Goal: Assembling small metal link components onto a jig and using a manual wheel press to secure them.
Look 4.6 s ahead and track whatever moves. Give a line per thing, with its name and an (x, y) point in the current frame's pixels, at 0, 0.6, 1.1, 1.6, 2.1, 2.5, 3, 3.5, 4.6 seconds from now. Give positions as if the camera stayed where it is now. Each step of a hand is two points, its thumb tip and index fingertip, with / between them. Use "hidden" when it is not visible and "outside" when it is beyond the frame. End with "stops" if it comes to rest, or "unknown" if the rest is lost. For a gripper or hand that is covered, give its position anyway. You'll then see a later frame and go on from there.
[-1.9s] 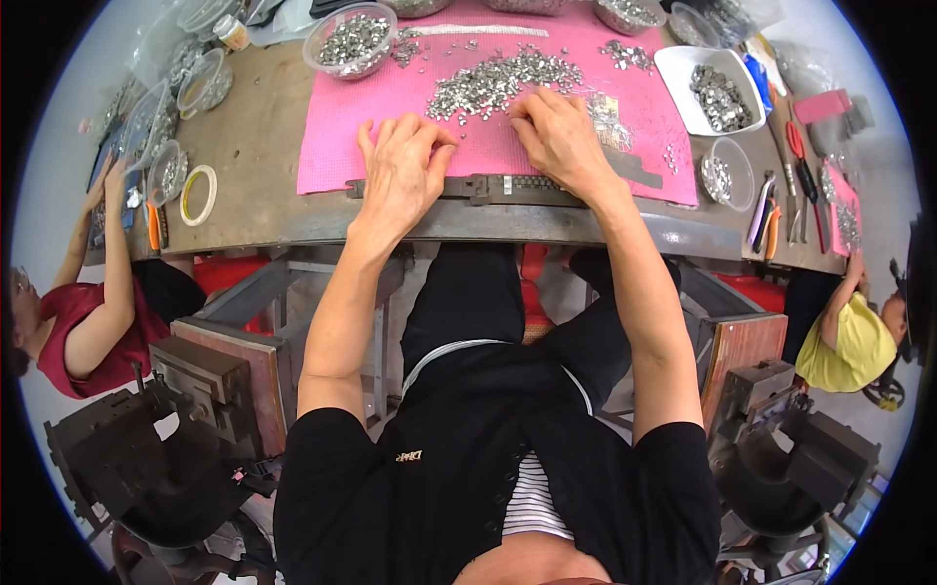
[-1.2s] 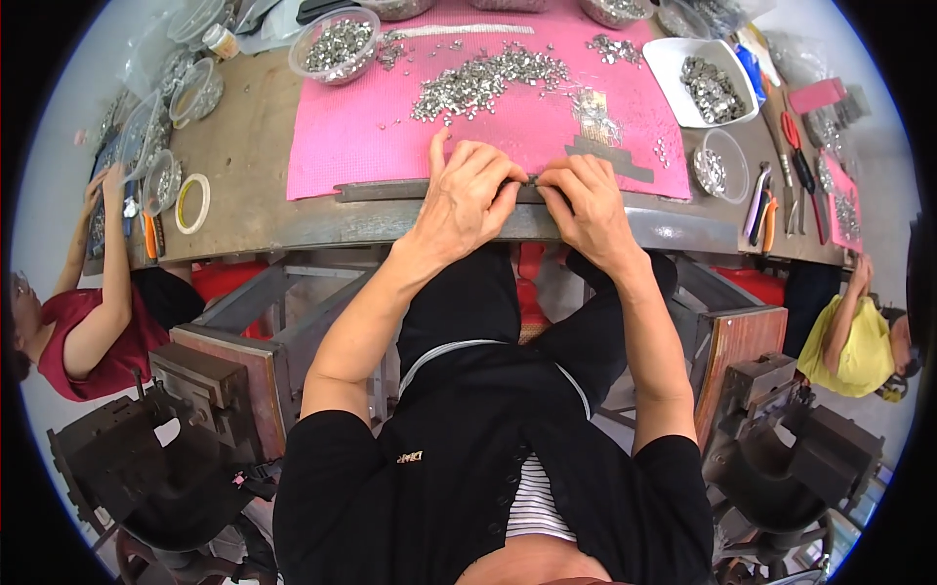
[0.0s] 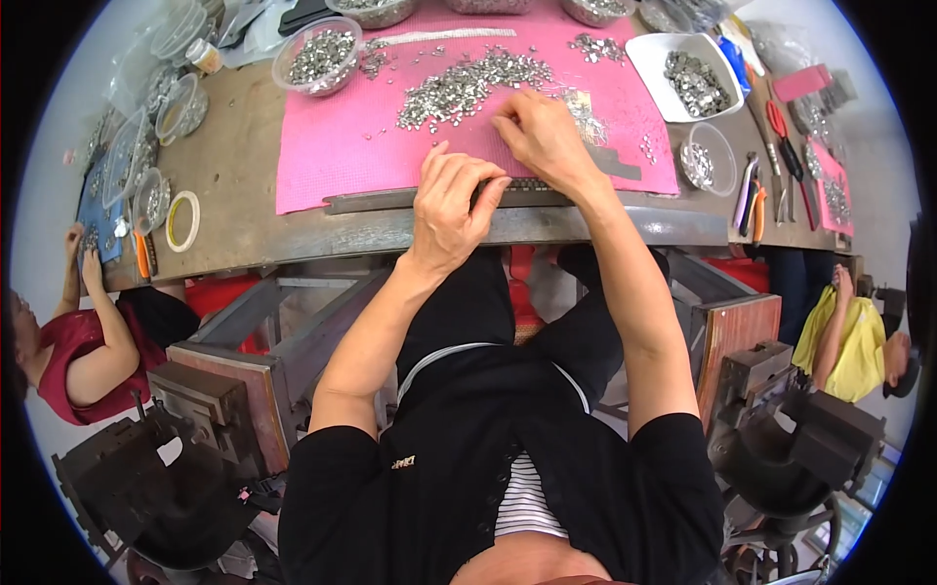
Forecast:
left hand: (503, 182)/(495, 174) (502, 180)/(496, 173) (519, 184)/(510, 173) (470, 197)/(449, 177) (466, 216)/(445, 208) (466, 205)/(446, 197) (437, 203)/(428, 179) unknown
right hand: (497, 121)/(506, 117) (530, 188)/(535, 182) (574, 178)/(577, 169) (557, 195)/(569, 176) (564, 218)/(575, 201) (566, 212)/(577, 190) (541, 208)/(554, 181) (540, 207)/(556, 178) (557, 101)/(552, 89)

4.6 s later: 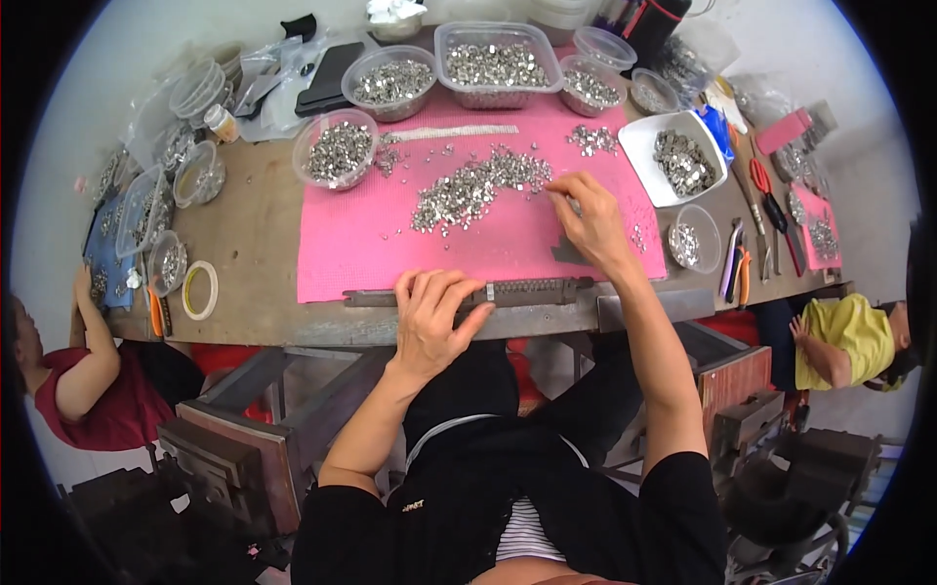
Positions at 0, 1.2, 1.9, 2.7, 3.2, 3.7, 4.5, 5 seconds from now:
left hand: (485, 304)/(477, 279) (469, 216)/(472, 183) (475, 240)/(476, 213) (488, 197)/(490, 187) (489, 198)/(486, 189) (494, 283)/(491, 274) (486, 272)/(484, 265) (484, 253)/(487, 242)
right hand: (556, 194)/(552, 183) (536, 199)/(524, 177) (515, 201)/(492, 186) (519, 207)/(513, 197) (502, 206)/(503, 198) (517, 227)/(520, 222) (512, 274)/(514, 266) (516, 281)/(515, 270)

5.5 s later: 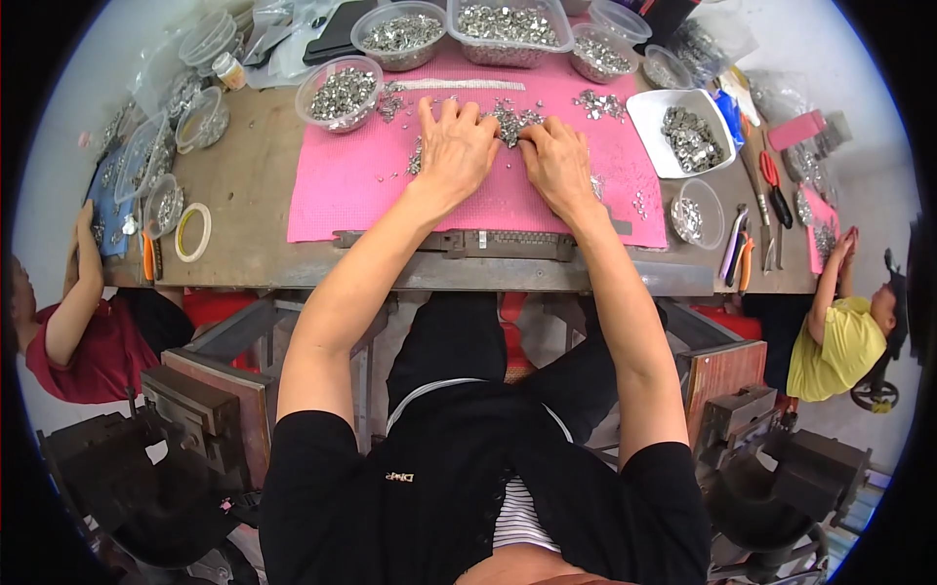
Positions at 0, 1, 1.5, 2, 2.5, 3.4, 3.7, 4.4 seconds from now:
left hand: (495, 140)/(492, 131) (495, 128)/(491, 124) (488, 187)/(484, 186) (497, 216)/(495, 209) (499, 238)/(500, 228) (495, 230)/(498, 220) (503, 240)/(504, 229) (497, 239)/(495, 231)
right hand: (522, 142)/(526, 138) (520, 235)/(523, 226) (527, 210)/(525, 205) (514, 137)/(518, 134) (520, 147)/(521, 143) (522, 234)/(522, 227) (527, 234)/(525, 227) (517, 236)/(520, 226)

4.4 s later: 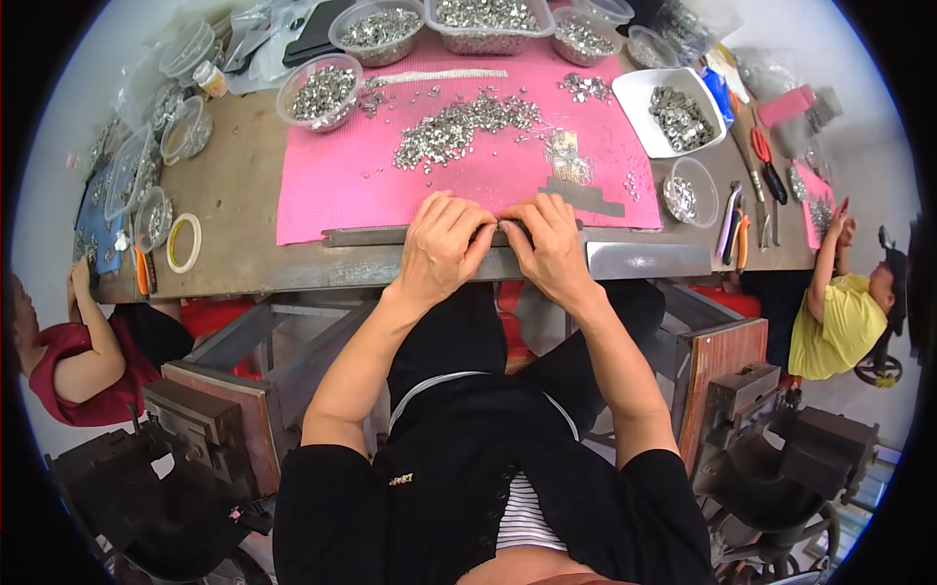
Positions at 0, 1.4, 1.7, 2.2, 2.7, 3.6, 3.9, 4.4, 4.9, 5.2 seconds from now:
left hand: (487, 227)/(485, 219) (497, 116)/(488, 111) (496, 115)/(490, 111) (492, 116)/(488, 114) (495, 118)/(487, 114) (480, 181)/(479, 175) (479, 186)/(477, 179) (497, 207)/(495, 202) (506, 228)/(505, 219) (506, 229)/(506, 221)
right hand: (508, 224)/(510, 213) (537, 210)/(539, 206) (523, 221)/(523, 215) (518, 227)/(518, 218) (536, 198)/(534, 188) (501, 120)/(504, 118) (533, 207)/(534, 204) (529, 222)/(530, 216) stops

